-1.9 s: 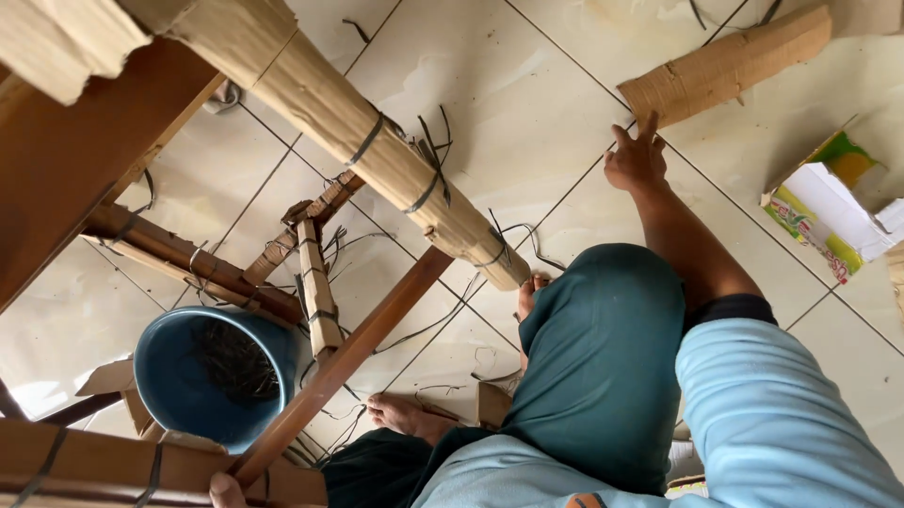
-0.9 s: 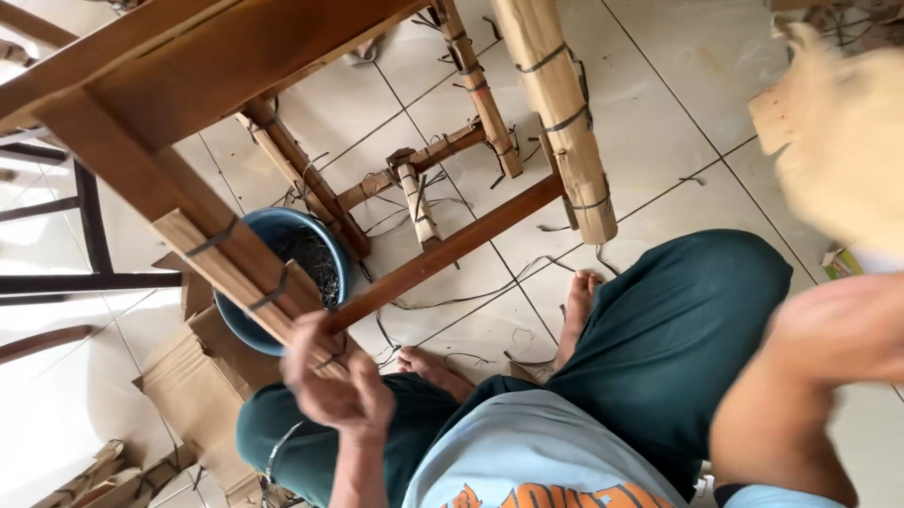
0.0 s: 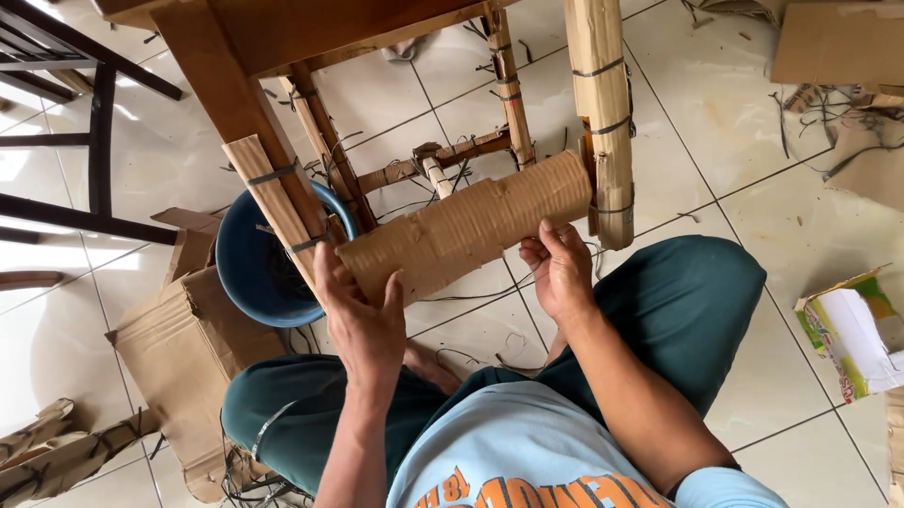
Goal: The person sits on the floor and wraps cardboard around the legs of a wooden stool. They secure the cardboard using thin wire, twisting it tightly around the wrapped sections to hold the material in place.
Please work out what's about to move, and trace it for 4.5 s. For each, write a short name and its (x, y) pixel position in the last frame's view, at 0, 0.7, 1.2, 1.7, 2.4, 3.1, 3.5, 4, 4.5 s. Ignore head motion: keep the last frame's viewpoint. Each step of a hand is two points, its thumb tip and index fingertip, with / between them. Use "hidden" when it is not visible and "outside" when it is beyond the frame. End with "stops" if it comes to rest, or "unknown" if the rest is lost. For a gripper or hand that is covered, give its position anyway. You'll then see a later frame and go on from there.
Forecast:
brown corrugated cardboard strip: (466, 229) (485, 226) (478, 227) (480, 228) (479, 229) (475, 232) (480, 235) (481, 234) (490, 232)
left hand: (396, 279)/(326, 244) (441, 258)/(435, 230) (465, 255)/(449, 217) (453, 248)/(443, 232) (452, 246)/(446, 231) (453, 258)/(449, 224) (450, 254)/(452, 243) (444, 241)/(449, 235) (455, 238)/(454, 234)
right hand: (543, 221)/(548, 229) (556, 237)/(581, 209) (487, 243)/(482, 200) (502, 228)/(499, 205) (507, 229)/(474, 202) (505, 246)/(478, 208) (492, 219)/(503, 220) (506, 207)/(515, 211) (511, 216)/(515, 214)

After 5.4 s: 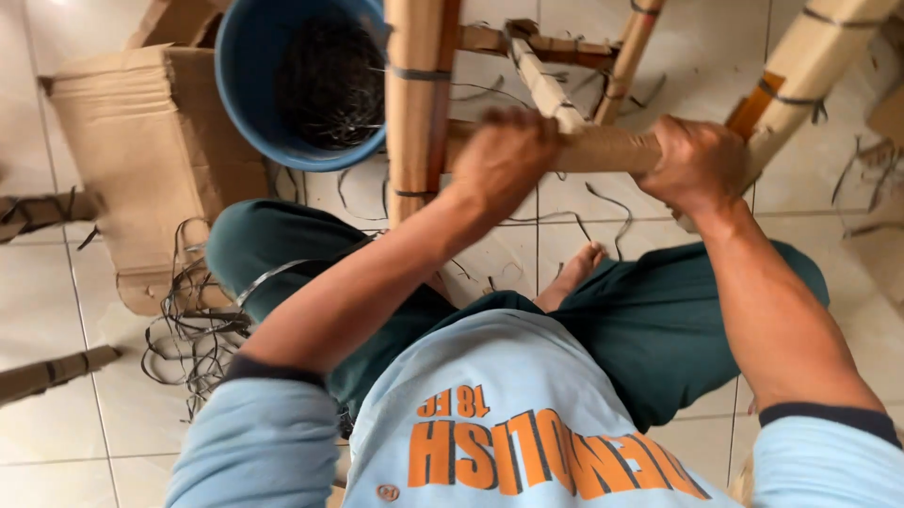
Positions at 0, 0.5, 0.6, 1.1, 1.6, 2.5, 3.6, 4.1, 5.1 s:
brown corrugated cardboard strip: (586, 148) (582, 148) (583, 149) (588, 164) (605, 163) (591, 155) (611, 138) (606, 148) (624, 150)
thin dark wire tie: hidden hidden hidden hidden hidden outside (605, 160) (547, 149) (559, 137)
left hand: (538, 146)/(544, 131) (520, 146)/(521, 135) (526, 145)/(530, 134) (500, 291)/(556, 142) (297, 90)/(306, 95) outside (572, 213)/(570, 210) (568, 123)/(543, 131) (588, 128)/(578, 136)
right hand: (649, 141)/(663, 148) (656, 149)/(661, 148) (659, 154)/(662, 148) (663, 140)/(671, 155) (670, 159)/(676, 151) (662, 158)/(661, 145) (594, 210)/(561, 221) (513, 169)/(505, 179) (566, 152)/(551, 194)

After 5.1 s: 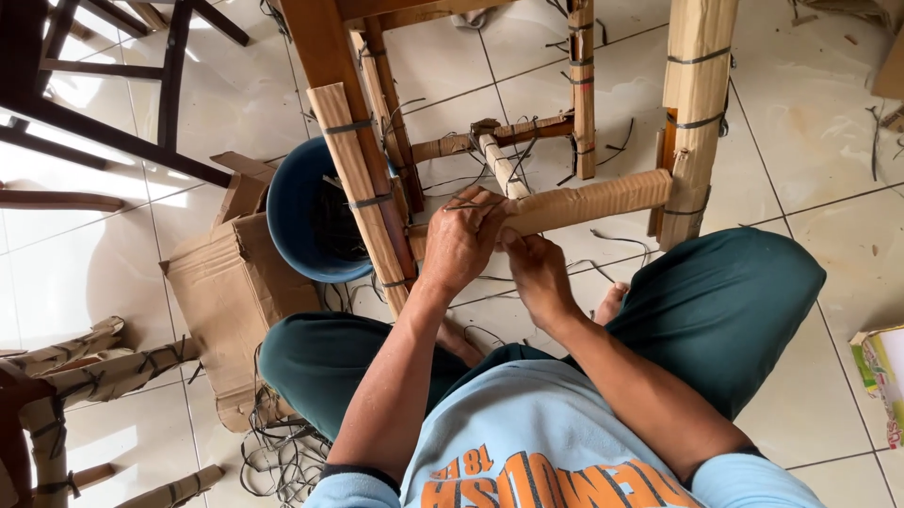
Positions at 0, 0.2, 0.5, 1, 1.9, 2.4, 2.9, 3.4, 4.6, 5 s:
thin dark wire tie: (494, 214) (491, 216) (505, 205) (507, 220) (513, 235) (521, 237) (520, 223) (513, 229) (506, 231) (514, 245)
left hand: (509, 203)/(508, 210) (507, 216)/(507, 221) (515, 225)/(509, 229) (509, 201)/(495, 204) (514, 207)/(509, 216) (526, 233)/(529, 232) (527, 228)/(508, 239) (505, 216)/(502, 186) (489, 221)/(482, 223) (520, 234)/(513, 232)
right hand: (506, 223)/(506, 257) (523, 237)/(518, 251) (493, 162)/(504, 174) (510, 275)/(507, 282) (522, 256)/(511, 265) (525, 243)/(528, 247) (524, 240)/(539, 223) (509, 235)/(509, 231) (522, 257)/(520, 265) (529, 263)/(517, 264)

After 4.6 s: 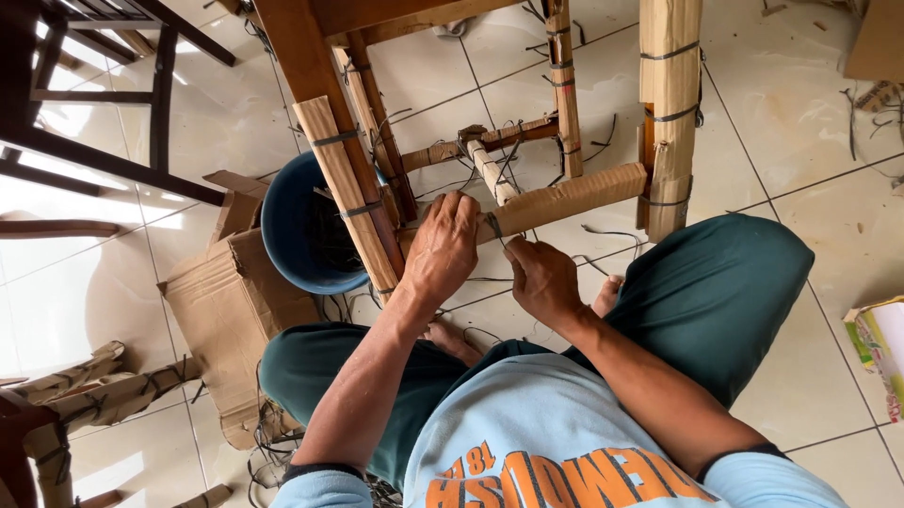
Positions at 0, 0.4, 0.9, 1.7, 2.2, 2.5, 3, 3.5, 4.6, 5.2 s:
thin dark wire tie: (494, 227) (503, 240) (517, 237) (524, 235) (504, 215) (501, 215) (499, 214) (499, 223) stops
left hand: (477, 219)/(470, 221) (507, 229)/(501, 228) (508, 242)/(510, 236) (512, 238)/(515, 237) (501, 224)/(496, 204) (496, 225)/(497, 201) (497, 238)/(497, 198) (494, 239)/(501, 208) (489, 234)/(487, 237) (471, 224)/(470, 227)
right hand: (512, 253)/(511, 260) (518, 258)/(507, 259) (532, 238)/(525, 248) (526, 227)/(522, 229) (511, 231)/(512, 225) (509, 226)/(509, 220) (512, 226)/(508, 221) (507, 231)/(503, 232) (505, 232)/(502, 231) (513, 246)/(512, 257)

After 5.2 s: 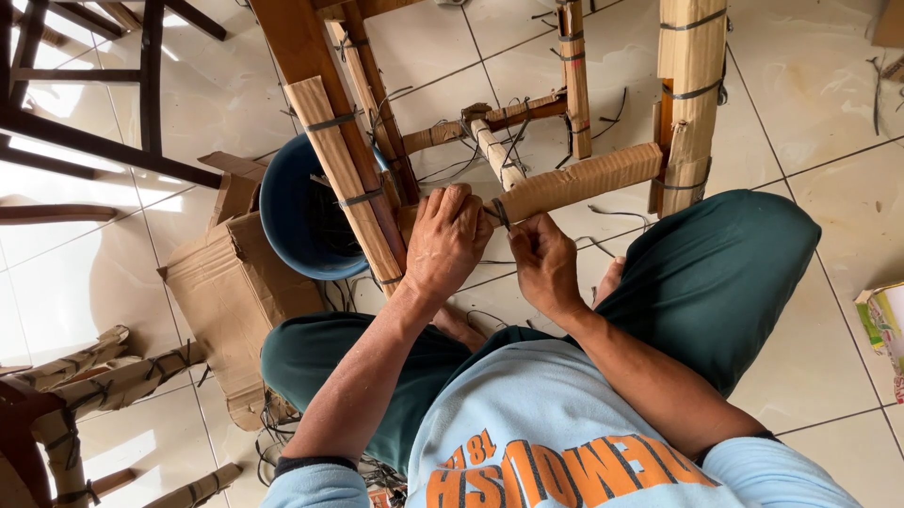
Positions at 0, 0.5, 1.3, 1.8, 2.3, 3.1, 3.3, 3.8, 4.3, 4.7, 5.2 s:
thin dark wire tie: hidden hidden hidden (328, 227) (229, 230) (630, 184) (611, 185) (604, 177) (603, 175) (612, 155) (605, 172)
left hand: (475, 210)/(474, 213) (440, 272)/(439, 263) (313, 232)/(328, 224) (329, 228)/(328, 228) (196, 193)/(199, 199) (626, 152)/(613, 158) (616, 149)/(601, 157) (612, 146)/(598, 163) (615, 139)/(595, 154) (614, 137)/(598, 150) (602, 146)/(597, 158)
right hand: (519, 231)/(518, 243) (545, 221)/(544, 221) (504, 154)/(512, 161) (511, 154)/(512, 156) (511, 159)/(511, 144) (647, 224)/(627, 229) (614, 227)/(599, 232) (581, 195)/(571, 204) (551, 202)/(549, 204) (633, 178)/(621, 181) (572, 101)/(581, 116)

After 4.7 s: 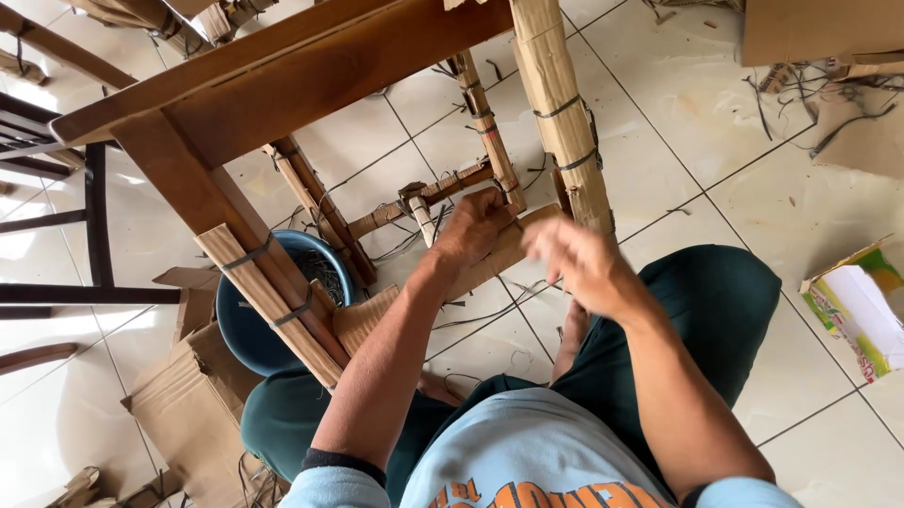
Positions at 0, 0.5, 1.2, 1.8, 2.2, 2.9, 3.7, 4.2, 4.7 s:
thin dark wire tie: (518, 226) (520, 237) (522, 237) (530, 244) (523, 241) (526, 233) (545, 240) (537, 220) (541, 233)
left hand: (515, 210)/(506, 223) (510, 218)/(509, 228) (511, 221)/(505, 233) (516, 222)/(512, 234) (517, 220)/(509, 234) (527, 205)/(524, 208) (529, 259)/(524, 240) (539, 241)/(535, 240) (545, 255)/(542, 253)
right hand: (532, 250)/(524, 253) (476, 182)/(492, 190) (492, 131)/(473, 126) (558, 276)/(554, 263) (500, 258)/(505, 258) (547, 258)/(545, 253) (568, 242)/(544, 261) (582, 234)/(571, 225) (550, 215)/(546, 204)

